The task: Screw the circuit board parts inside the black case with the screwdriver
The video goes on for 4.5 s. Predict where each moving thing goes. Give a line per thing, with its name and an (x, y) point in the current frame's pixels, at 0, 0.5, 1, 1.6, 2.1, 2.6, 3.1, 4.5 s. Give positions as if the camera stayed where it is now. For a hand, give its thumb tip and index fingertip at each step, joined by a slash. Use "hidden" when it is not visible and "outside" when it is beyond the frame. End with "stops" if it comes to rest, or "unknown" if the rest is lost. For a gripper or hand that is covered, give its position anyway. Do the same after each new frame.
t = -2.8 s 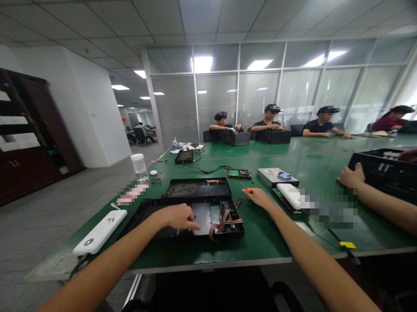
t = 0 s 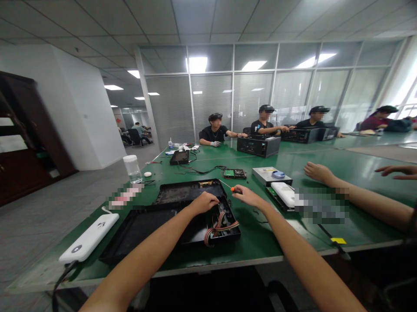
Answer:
orange-handled screwdriver: (233, 190) (235, 190) (233, 193) (228, 194) (221, 191) (233, 195) (249, 181) hidden
black case half with ribbon cables: (177, 229) (177, 229) (177, 229) (177, 229) (177, 229) (177, 229) (178, 225) (179, 193)
black case half with tan circuit board: (190, 192) (190, 192) (190, 192) (190, 192) (190, 192) (190, 192) (190, 192) (180, 220)
left hand: (218, 203)/(220, 205) (216, 205)/(218, 204) (216, 205)/(219, 205) (216, 205)/(219, 205) (215, 206)/(218, 207) (215, 203)/(218, 203) (194, 216)/(196, 212) (188, 245)/(187, 242)
right hand: (234, 196)/(235, 193) (245, 180)/(245, 185) (241, 183)/(241, 188) (232, 184)/(236, 188) (219, 184)/(224, 182) (243, 187)/(241, 194) (241, 187)/(243, 188) (228, 204)/(220, 195)

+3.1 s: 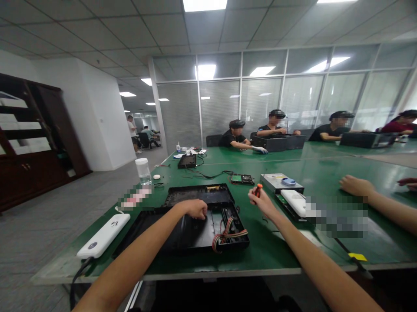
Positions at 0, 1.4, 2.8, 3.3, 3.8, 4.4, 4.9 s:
orange-handled screwdriver: (259, 187) hidden (245, 199) (245, 197) (246, 194) (242, 201) (237, 203)
black case half with ribbon cables: (186, 229) (188, 197) stops
black case half with tan circuit board: (199, 195) (189, 224) (184, 231) stops
left hand: (203, 220)/(204, 216) (198, 249)/(197, 245) (219, 216)/(220, 218) (226, 207)/(229, 209) (225, 214)/(226, 216) (224, 214)/(225, 208) (224, 214)/(225, 208)
right hand: (250, 193)/(252, 194) (237, 210)/(228, 201) (244, 201)/(244, 202) (244, 200)/(243, 201) (245, 199)/(246, 200) (250, 192)/(250, 196) (242, 193)/(245, 198)

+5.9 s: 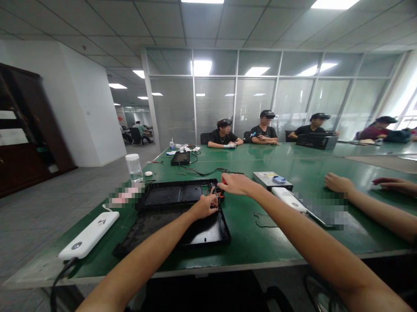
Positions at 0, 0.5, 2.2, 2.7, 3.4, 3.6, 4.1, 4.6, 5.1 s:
orange-handled screwdriver: (222, 192) (246, 184) hidden (250, 190) (231, 197) (229, 199) (228, 198) (236, 193) (237, 192)
black case half with ribbon cables: (180, 194) (180, 194) (184, 213) (184, 225) (184, 225) (182, 227) (180, 226) stops
black case half with tan circuit board: (177, 228) (177, 228) hidden (191, 192) stops
left hand: (217, 211)/(218, 205) (218, 208)/(222, 204) (201, 238)/(200, 230) (203, 256)/(199, 244) (193, 207)/(194, 203) (192, 206)/(200, 201) (195, 202)/(195, 203) (220, 204)/(222, 200) (221, 205)/(222, 205)
right hand: (219, 186)/(226, 185) (255, 183)/(252, 190) unknown

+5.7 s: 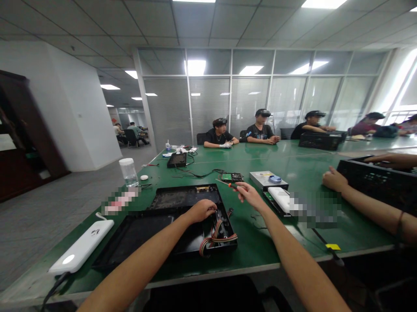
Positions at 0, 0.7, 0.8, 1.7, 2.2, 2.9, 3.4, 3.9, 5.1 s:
orange-handled screwdriver: (231, 185) (232, 203) (232, 203) (213, 198) (215, 201) (222, 202) (246, 180) (227, 252) (223, 194)
black case half with ribbon cables: (173, 235) (173, 235) (173, 235) (173, 235) (173, 235) (173, 235) (173, 235) (169, 238) (180, 204)
black case half with tan circuit board: (186, 197) (186, 197) (186, 197) (186, 197) (186, 197) (186, 197) (186, 197) (186, 197) (179, 228)
left hand: (215, 213)/(216, 212) (216, 214)/(217, 214) (216, 214)/(217, 213) (214, 216)/(217, 215) (215, 215)/(216, 216) (215, 215)/(217, 215) (208, 212)/(208, 212) (192, 211)/(190, 211) (190, 257)/(188, 256)
right hand: (239, 191)/(237, 188) (237, 196)/(238, 200) (238, 196)/(238, 200) (211, 201)/(214, 194) (216, 199)/(217, 194) (219, 195)/(228, 195) (253, 187)/(249, 191) (227, 249)/(223, 245) (231, 209)/(224, 198)

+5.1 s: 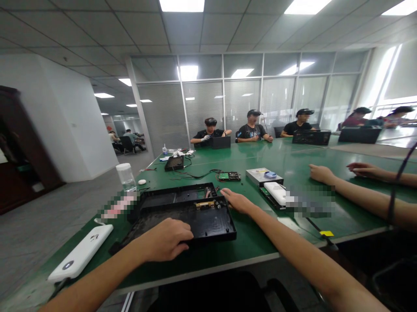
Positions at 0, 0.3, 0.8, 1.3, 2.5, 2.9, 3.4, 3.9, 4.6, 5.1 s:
orange-handled screwdriver: (220, 191) (235, 195) (231, 195) (229, 195) (228, 198) (228, 198) (227, 198) (220, 196) (220, 198) (231, 198)
black case half with tan circuit board: (178, 225) (175, 232) stops
left hand: (188, 248)/(187, 248) (187, 257)/(186, 255) (213, 216)/(217, 213) (216, 212)/(217, 214) stops
right hand: (228, 204)/(220, 194) (234, 198)/(231, 193) (228, 198)/(228, 200) (225, 198)/(229, 202) (234, 186)/(235, 190) (234, 186)/(235, 190) (232, 187)/(234, 192) (218, 190)/(222, 190) (215, 188)/(224, 187) (235, 184)/(238, 191)

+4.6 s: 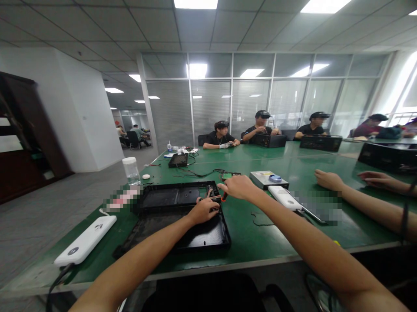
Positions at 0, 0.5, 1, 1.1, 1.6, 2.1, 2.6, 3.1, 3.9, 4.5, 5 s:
orange-handled screwdriver: (224, 198) (235, 198) (242, 186) (244, 183) (253, 185) (233, 260) (216, 230) (241, 200) (227, 195) stops
black case half with ribbon cables: (179, 198) (179, 198) (179, 198) (179, 198) (179, 198) (178, 197) (180, 188) (178, 222) (174, 223) stops
black case half with tan circuit board: (176, 231) (176, 231) (176, 231) (176, 231) (176, 231) (181, 234) (179, 218) (188, 191) stops
left hand: (218, 213)/(220, 210) (218, 213)/(220, 211) (219, 217)/(221, 221) (219, 218)/(221, 222) (220, 216)/(223, 213) (194, 207)/(190, 204) (198, 198)/(199, 193) (195, 250)/(196, 245) (188, 207)/(189, 208) (202, 201)/(204, 202) (214, 204)/(215, 205)
right hand: (220, 187)/(228, 187) (240, 185)/(243, 192) unknown

